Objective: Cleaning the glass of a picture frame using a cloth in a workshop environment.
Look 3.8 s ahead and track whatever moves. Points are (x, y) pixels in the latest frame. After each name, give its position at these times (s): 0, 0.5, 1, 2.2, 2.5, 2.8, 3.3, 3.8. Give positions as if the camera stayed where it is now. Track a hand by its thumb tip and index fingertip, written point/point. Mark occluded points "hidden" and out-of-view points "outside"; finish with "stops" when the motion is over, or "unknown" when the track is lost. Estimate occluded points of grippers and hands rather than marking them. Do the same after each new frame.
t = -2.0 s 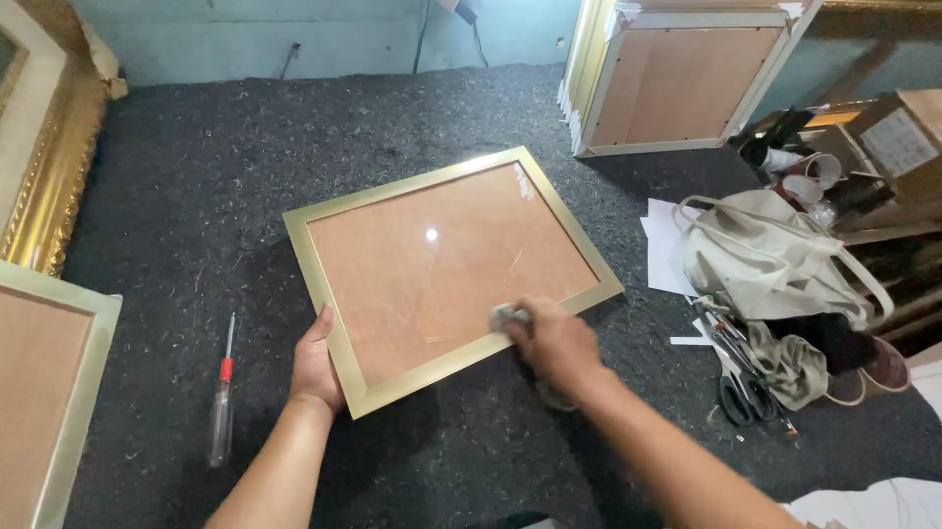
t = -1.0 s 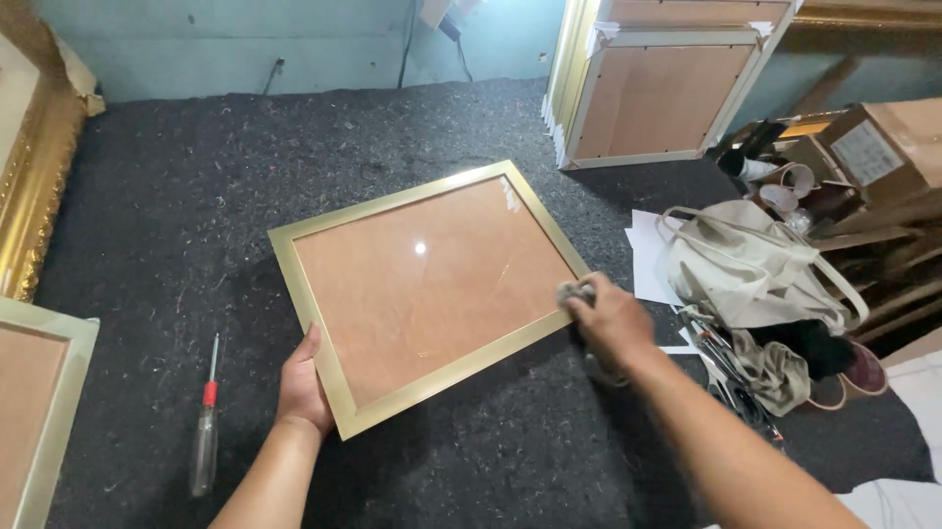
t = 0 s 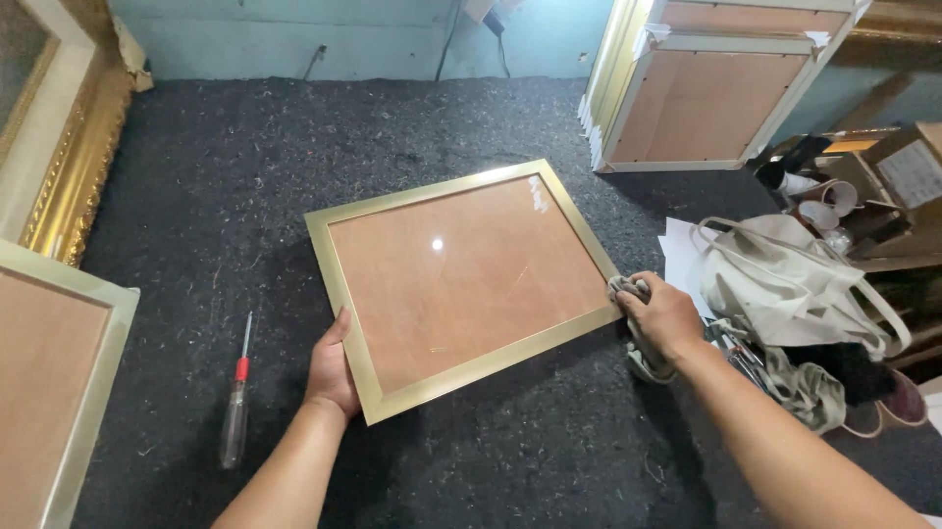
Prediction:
small gold picture frame with glass: (459, 281) (467, 275) (472, 268) (468, 270) (466, 269) (451, 285) (460, 282) (474, 300)
grey cleaning cloth: (630, 291) (382, 382) (313, 256) (312, 250) (348, 195) (506, 166) (479, 280) (534, 323)
left hand: (353, 303)/(381, 300) (331, 302)/(388, 299) (305, 310)/(370, 293) (297, 305)/(373, 290) (334, 302)/(379, 296) (341, 312)/(384, 312) (322, 301)/(379, 300) (358, 328)/(371, 329)
right hand: (621, 294)/(627, 282) (373, 405)/(368, 394) (312, 259)/(313, 253) (311, 255)/(313, 250) (344, 201)/(358, 204) (499, 167)/(514, 176) (474, 281)/(480, 281) (536, 335)/(536, 317)

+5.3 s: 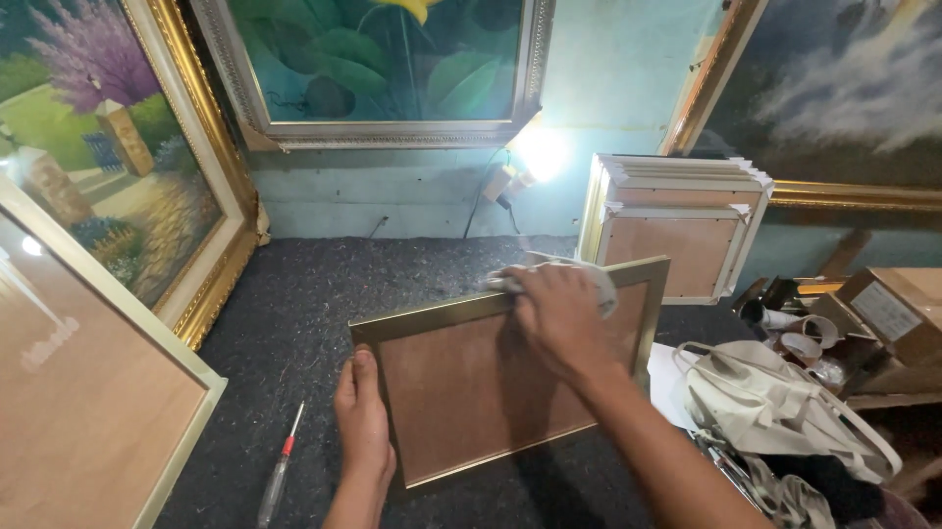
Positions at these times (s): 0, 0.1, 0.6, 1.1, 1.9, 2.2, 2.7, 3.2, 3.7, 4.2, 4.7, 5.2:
small gold picture frame with glass: (508, 382) (506, 383) (516, 372) (474, 348) (469, 337) (461, 341) (467, 343) (476, 341) (468, 334) (488, 341) (469, 333) (486, 337)
grey cleaning cloth: (567, 279) (608, 270) (475, 301) (550, 245) (343, 299) (459, 261) (525, 266) (438, 271) (547, 249) (379, 278) (601, 243) (365, 278)
left hand: (361, 355)/(378, 349) (361, 355)/(383, 360) (359, 361)/(377, 349) (334, 350)/(343, 337) (334, 343)/(358, 344) (335, 340)/(360, 351) (335, 323)/(370, 335) (337, 316)/(371, 331) (337, 308)/(372, 314) (346, 331)/(362, 335) (333, 304)/(367, 316) (339, 321)/(367, 332)
right hand: (522, 299)/(503, 278) (586, 283)/(572, 260) (436, 332)/(413, 296) (534, 282)/(518, 240) (315, 338)/(283, 294) (439, 294)/(424, 250) (504, 294)/(491, 249) (411, 305)/(396, 254) (531, 271)/(524, 234) (356, 306)/(335, 270) (586, 257)/(580, 241) (332, 310)/(318, 269)

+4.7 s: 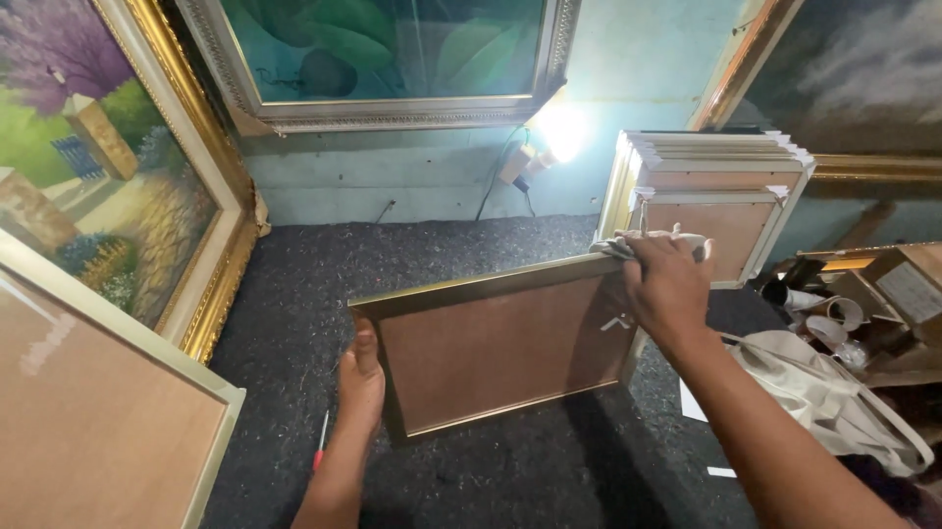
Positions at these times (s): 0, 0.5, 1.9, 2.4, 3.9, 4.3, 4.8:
small gold picture frame with glass: (508, 350) (521, 346) (510, 348) (507, 349) (529, 347) (511, 350) (510, 354)
grey cleaning cloth: (648, 245) (399, 304) (533, 268) (593, 255) (412, 309) (549, 273) (597, 263)
left hand: (363, 329)/(395, 331) (364, 336)/(392, 342) (363, 335)/(397, 332) (363, 332)/(392, 326) (379, 342)/(392, 338) (362, 336)/(388, 332) (366, 342)/(396, 337)
right hand: (631, 261)/(622, 243) (366, 343)/(346, 296) (493, 293)/(482, 272) (581, 276)/(559, 263) (377, 344)/(354, 292) (526, 300)/(511, 264) (566, 280)/(550, 254)

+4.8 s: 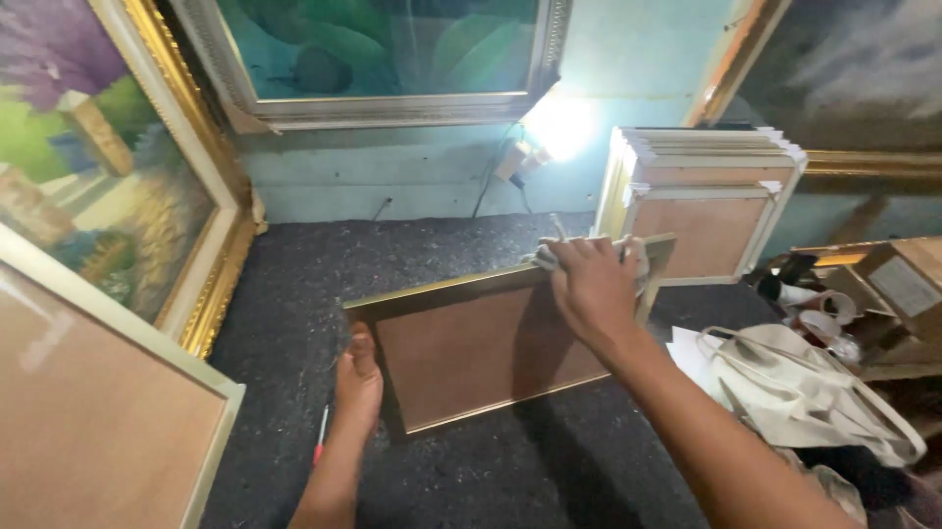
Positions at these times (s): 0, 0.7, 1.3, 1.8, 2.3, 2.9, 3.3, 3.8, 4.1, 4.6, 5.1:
small gold picture frame with glass: (503, 344) (515, 341) (498, 343) (510, 341) (502, 339) (494, 337) (568, 279) (539, 313) (502, 320) (520, 317) (515, 309)
grey cleaning cloth: (589, 253) (491, 280) (540, 254) (425, 292) (644, 234) (641, 295) (718, 132) (540, 169) (490, 177) (617, 173) (406, 212)
left hand: (360, 332)/(390, 328) (364, 337)/(372, 331) (359, 326)/(388, 323) (356, 331)/(375, 326) (356, 326)/(388, 349) (346, 327)/(373, 331) (366, 368)/(429, 350) (382, 299)/(417, 292) (371, 246)/(372, 251) (403, 226)/(413, 224) (379, 236)/(405, 226)
right hand: (558, 270)/(543, 245) (464, 308)/(446, 267) (513, 272)/(495, 242) (396, 322)/(375, 279) (631, 243)/(611, 231) (672, 275)/(629, 287) (773, 94)/(725, 161) (520, 154)/(514, 187) (440, 174)/(454, 192) (609, 194)/(618, 187) (355, 233)/(351, 200)

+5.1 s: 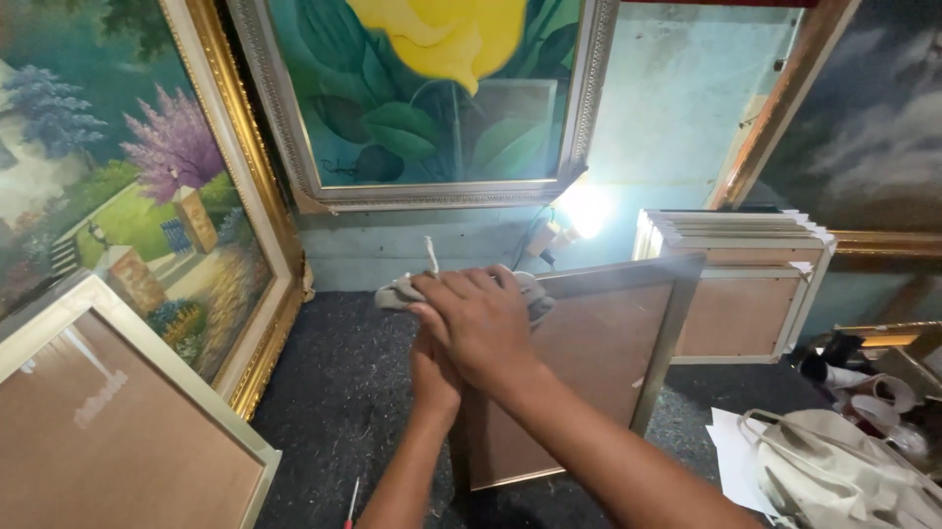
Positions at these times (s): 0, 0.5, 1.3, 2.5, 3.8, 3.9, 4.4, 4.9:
grey cleaning cloth: (459, 291) (640, 259) (478, 294) (566, 260) (498, 281) (494, 282) (698, 252) (540, 270)
left hand: (434, 311)/(454, 301) (444, 307)/(465, 335) (436, 320)/(462, 313) (441, 311)/(447, 301) (435, 314)/(447, 330) (433, 308)/(443, 315) (444, 306)/(463, 332) (433, 305)/(441, 302)
right hand: (415, 308)/(412, 280) (645, 262)/(629, 249) (441, 326)/(424, 276) (501, 263)/(538, 287) (443, 319)/(436, 265) (450, 320)/(431, 267) (688, 289)/(669, 247) (503, 322)/(490, 265)

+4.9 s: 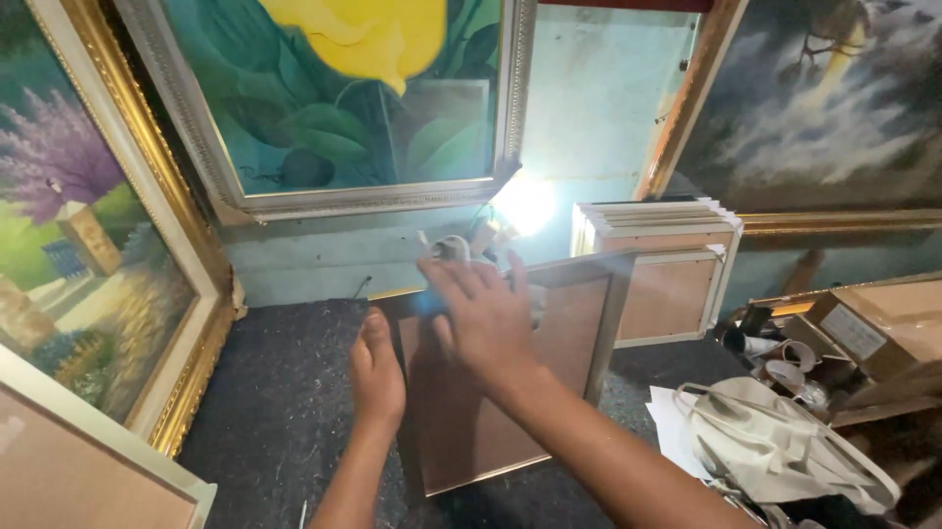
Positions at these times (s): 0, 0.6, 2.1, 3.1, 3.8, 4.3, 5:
grey cleaning cloth: (474, 264) (558, 245) (622, 238) (531, 247) (478, 259) (454, 262) (557, 242)
right hand: (441, 320)/(423, 263) (545, 290)/(537, 255) (610, 274)/(598, 243) (525, 294)/(508, 251) (447, 313)/(429, 260) (435, 318)/(414, 268) (540, 283)/(533, 254)

